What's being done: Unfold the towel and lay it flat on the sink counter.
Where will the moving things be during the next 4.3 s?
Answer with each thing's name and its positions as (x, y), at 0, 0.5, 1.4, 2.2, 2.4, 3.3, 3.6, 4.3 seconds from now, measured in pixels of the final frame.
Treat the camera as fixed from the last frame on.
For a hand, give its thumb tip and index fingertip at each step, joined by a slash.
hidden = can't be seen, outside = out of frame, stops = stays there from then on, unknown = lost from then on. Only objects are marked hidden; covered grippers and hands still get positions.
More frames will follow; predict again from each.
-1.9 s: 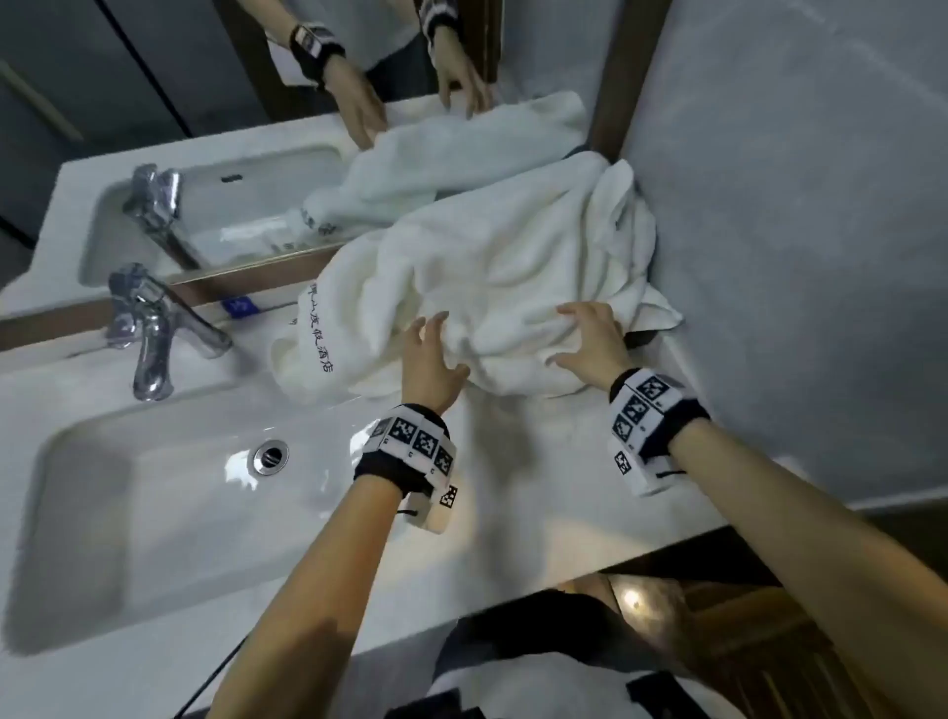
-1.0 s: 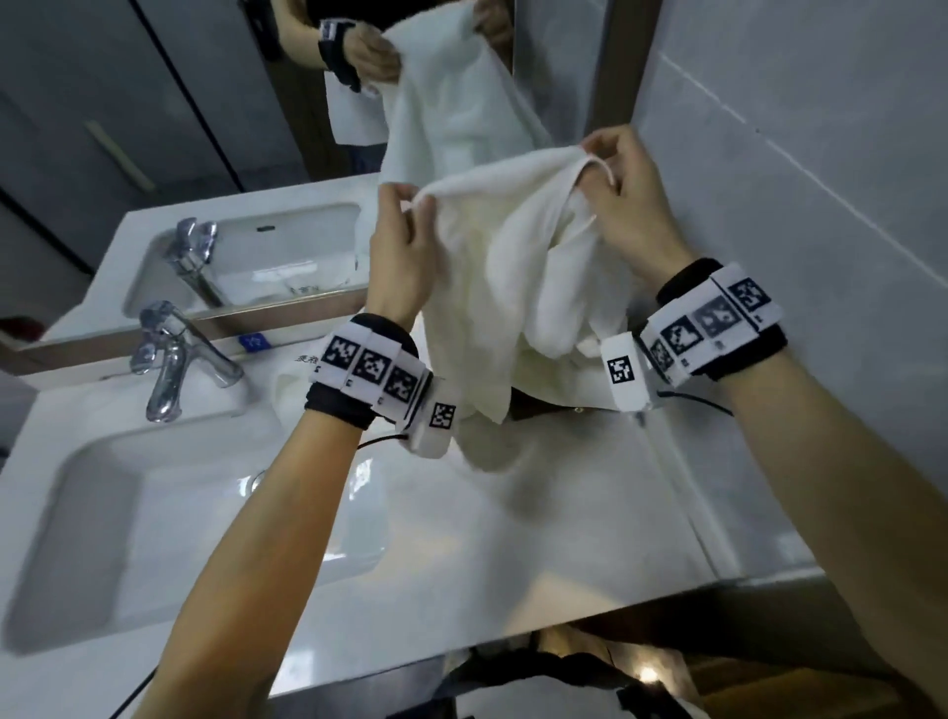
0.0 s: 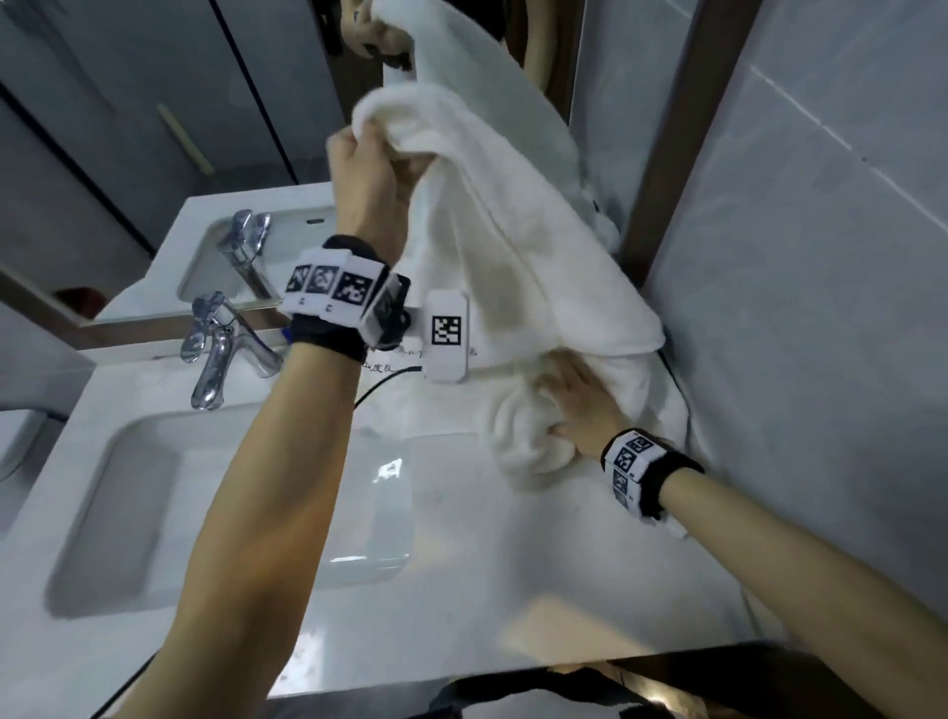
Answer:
white hand towel with red lettering: (511, 237) (381, 191) (479, 252) (510, 381) (520, 383) (516, 405) (526, 388) (586, 413)
white hand towel with red lettering: (541, 415) (567, 310) (573, 321) stops
left hand: (382, 134)/(398, 137) (254, 110)/(272, 107) (312, 93)/(355, 90) (560, 501)/(535, 420) (520, 437)/(513, 403) (489, 366)/(482, 379) (531, 340)/(522, 355) (568, 350)/(583, 256)
right hand: (546, 427)/(536, 381) (646, 207)/(651, 188) (518, 250)/(512, 225) (585, 460)/(600, 421) (611, 412)/(607, 424) (539, 411)/(576, 390) (503, 419)/(551, 385) (631, 291)/(610, 291)

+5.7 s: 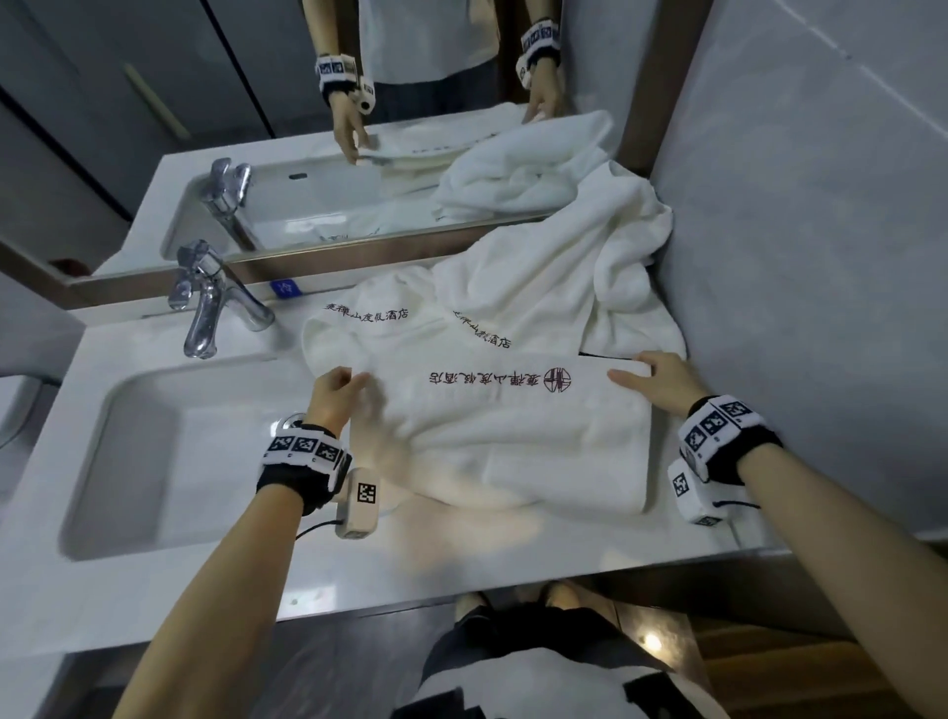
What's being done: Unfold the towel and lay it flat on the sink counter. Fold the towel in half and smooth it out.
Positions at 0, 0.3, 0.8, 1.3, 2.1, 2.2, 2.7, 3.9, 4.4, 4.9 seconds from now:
white hand towel with red lettering: (504, 430) (505, 423) (514, 385) (530, 396) (537, 397) (538, 403) (530, 413) (536, 453) (565, 385) (554, 387)
left hand: (368, 379)/(360, 390) (372, 366)/(366, 370) (358, 362)/(378, 328) (501, 334)/(501, 344) (475, 377)/(452, 377) (466, 385)/(443, 391) (418, 416)/(401, 419) (391, 460)/(378, 463) (326, 333)/(321, 327) (308, 313)/(311, 288)
right hand: (608, 373)/(619, 376) (622, 352)/(636, 350) (629, 305)/(636, 279) (619, 311)/(618, 301) (639, 296)/(640, 294) (630, 300)/(633, 298) (634, 338)/(636, 358) (669, 388)/(670, 388) (784, 269)/(788, 271) (773, 288)/(774, 291)

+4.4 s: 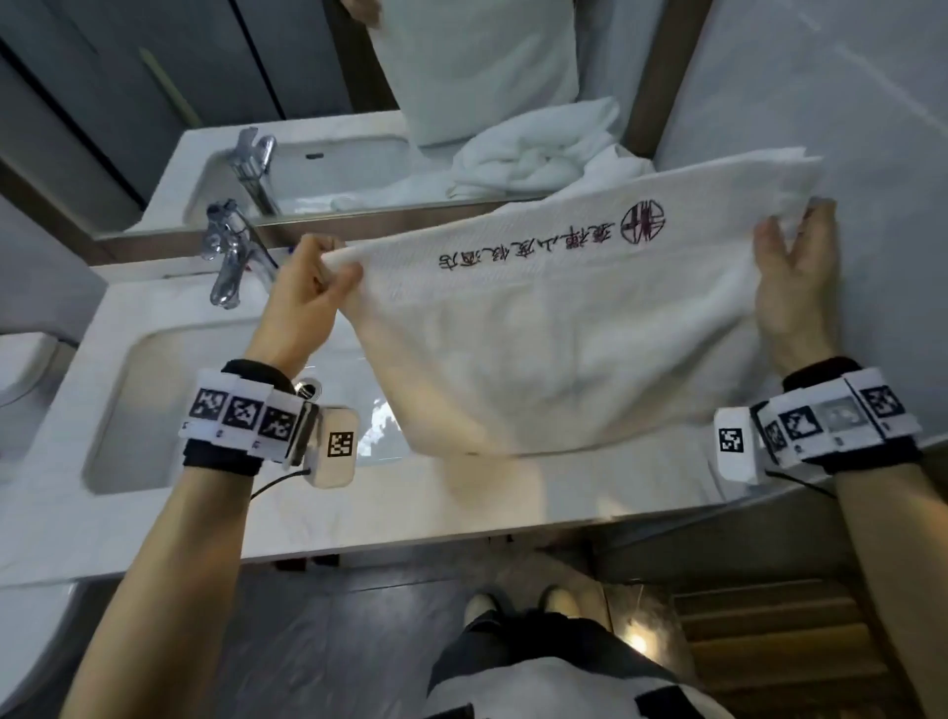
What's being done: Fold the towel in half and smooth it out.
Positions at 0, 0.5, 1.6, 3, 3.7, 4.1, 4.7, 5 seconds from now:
white hand towel with red lettering: (570, 319) (560, 317) (535, 415) (536, 430) (547, 447) (553, 454) (537, 420) (520, 396)
left hand: (356, 266)/(352, 260) (343, 242)/(349, 216) (404, 380)/(398, 388) (422, 459)/(412, 454) (399, 515)/(385, 506) (400, 569)/(415, 523) (359, 423)/(361, 437) (371, 359)/(372, 376)
right hand: (767, 219)/(770, 218) (757, 236)/(758, 239) (658, 376)/(661, 390) (665, 471)/(672, 466) (712, 526)/(683, 498) (699, 546)/(678, 514) (689, 396)/(685, 413) (664, 344)/(658, 356)

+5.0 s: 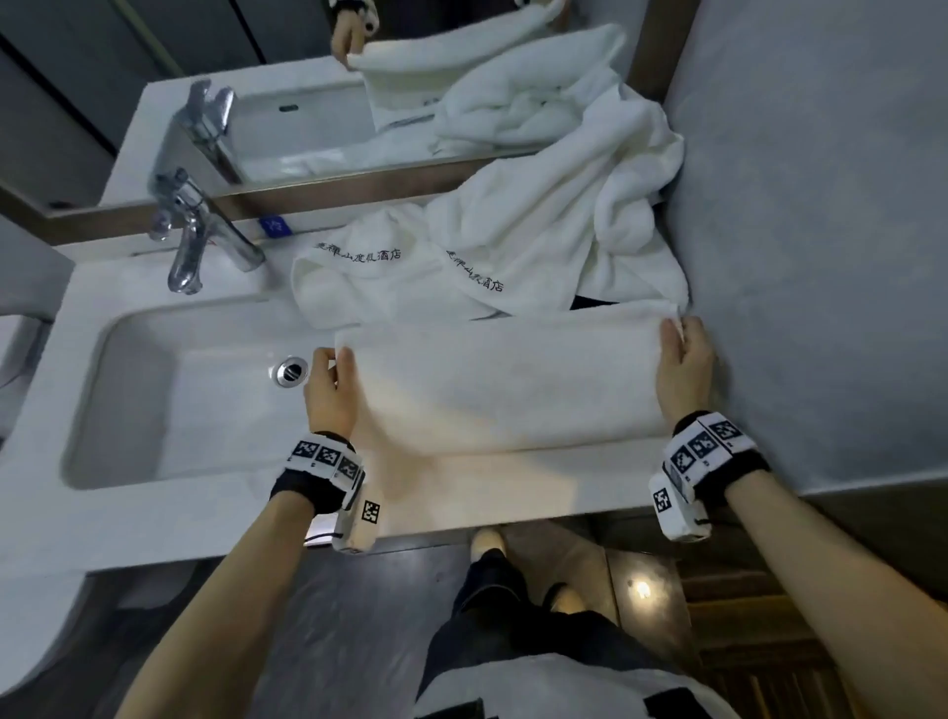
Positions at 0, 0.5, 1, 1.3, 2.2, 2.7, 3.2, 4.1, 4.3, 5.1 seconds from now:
white hand towel with red lettering: (507, 385) (505, 375) (517, 430) (516, 418) (524, 435) (524, 446) (522, 359) (523, 408) stops
left hand: (343, 348)/(346, 366) (385, 340)/(377, 347) (375, 399)/(368, 405) (362, 383)/(357, 387) (365, 443)/(367, 442) (385, 436)/(352, 428) (378, 371)/(370, 351) (383, 382)/(382, 390) (404, 387)/(386, 398) (412, 421)/(399, 424)
right hand: (668, 326)/(661, 338) (632, 329)/(653, 324) (648, 367)/(660, 368) (654, 355)/(661, 359) (678, 413)/(676, 419) (643, 427)/(664, 420) (650, 347)/(666, 334) (651, 372)/(665, 389) (651, 377)/(663, 373) (645, 439)/(676, 404)

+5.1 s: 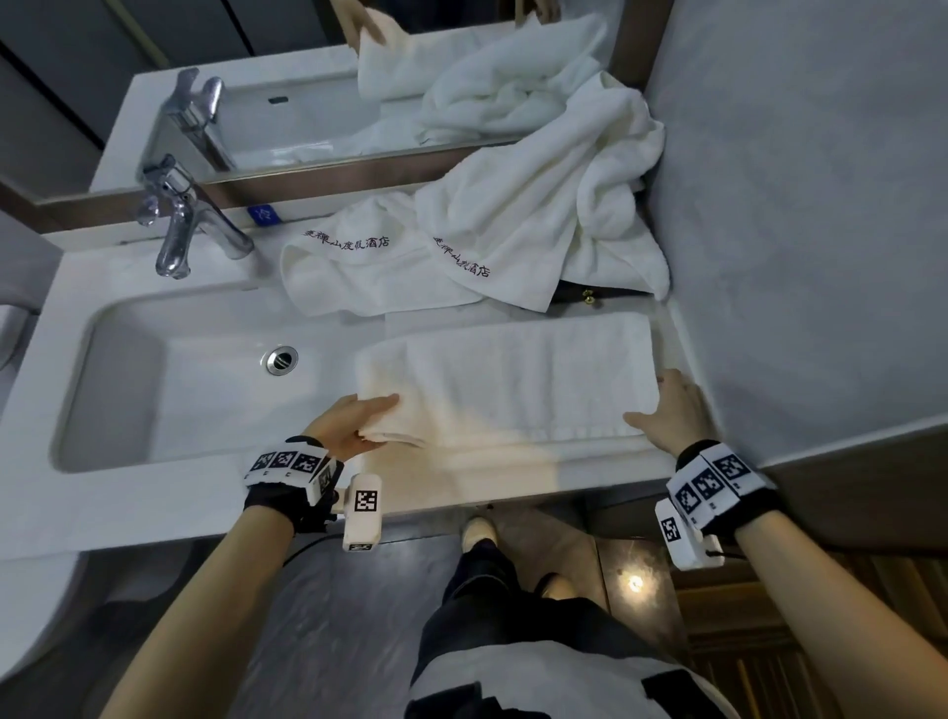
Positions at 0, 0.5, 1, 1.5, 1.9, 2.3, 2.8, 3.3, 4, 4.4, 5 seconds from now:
white hand towel with red lettering: (511, 390) (513, 385) (514, 403) (517, 405) (512, 408) (516, 411) (510, 411) (522, 397) (448, 394) (462, 401) (449, 413)
left hand: (399, 401)/(387, 406) (379, 383)/(374, 395) (394, 426)/(383, 431) (466, 396)/(461, 347) (499, 404)/(486, 360) (450, 412)/(408, 360) (521, 458)/(512, 365) (552, 471)/(528, 355) (374, 418)/(373, 422) (368, 418)/(373, 414) (417, 402)/(395, 358)
right hand: (626, 418)/(657, 384) (654, 378)/(650, 379) (652, 414)/(663, 416) (616, 415)/(638, 366) (532, 406)/(534, 364) (614, 412)/(643, 370) (624, 427)/(647, 409) (596, 387)/(625, 341) (426, 388)/(439, 344) (368, 441)/(373, 394) (441, 399)/(455, 348)

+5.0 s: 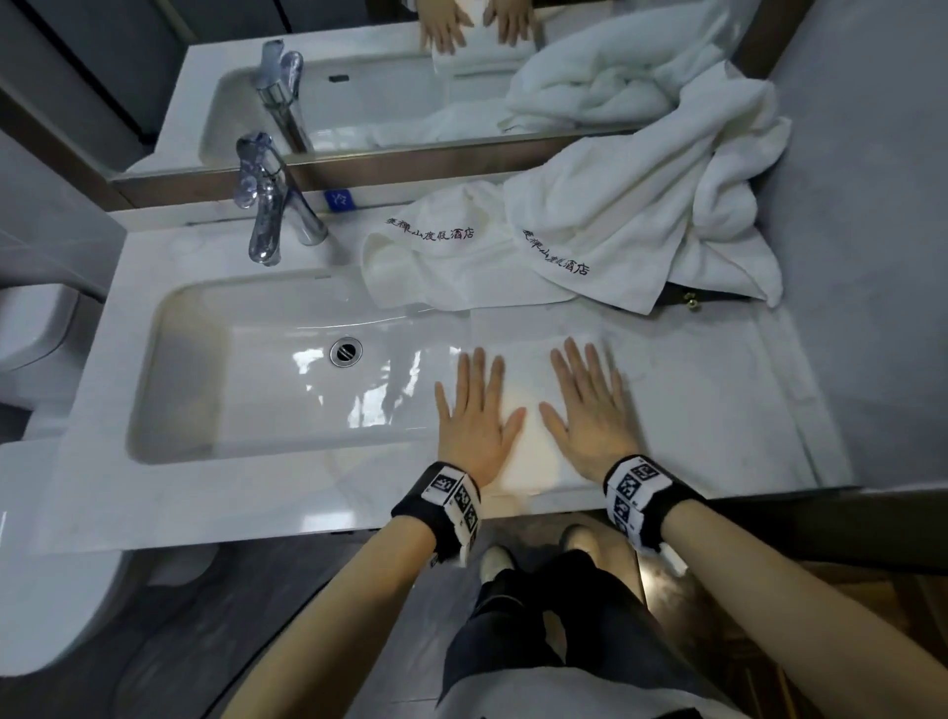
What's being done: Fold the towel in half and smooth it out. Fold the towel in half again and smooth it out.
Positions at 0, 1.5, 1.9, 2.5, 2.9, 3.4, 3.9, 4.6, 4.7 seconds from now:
white hand towel with red lettering: (533, 415) (675, 384) (675, 384) (675, 384) (675, 384) hidden hidden hidden hidden
white hand towel with red lettering: (652, 193) (652, 193) (649, 175) (662, 45) (624, 290) (628, 332) (601, 335) (609, 327) (608, 327)
left hand: (519, 406)/(494, 358) (644, 268)/(625, 231) (618, 200)/(600, 180) outside unknown
right hand: (544, 403)/(558, 351) (743, 278)/(739, 258) (708, 230)/(751, 172) (701, 190)/(724, 171) (750, 220)/(732, 186) (703, 273)/(742, 247) (696, 255)/(701, 245) (627, 280)/(609, 259) (635, 275)/(613, 256)

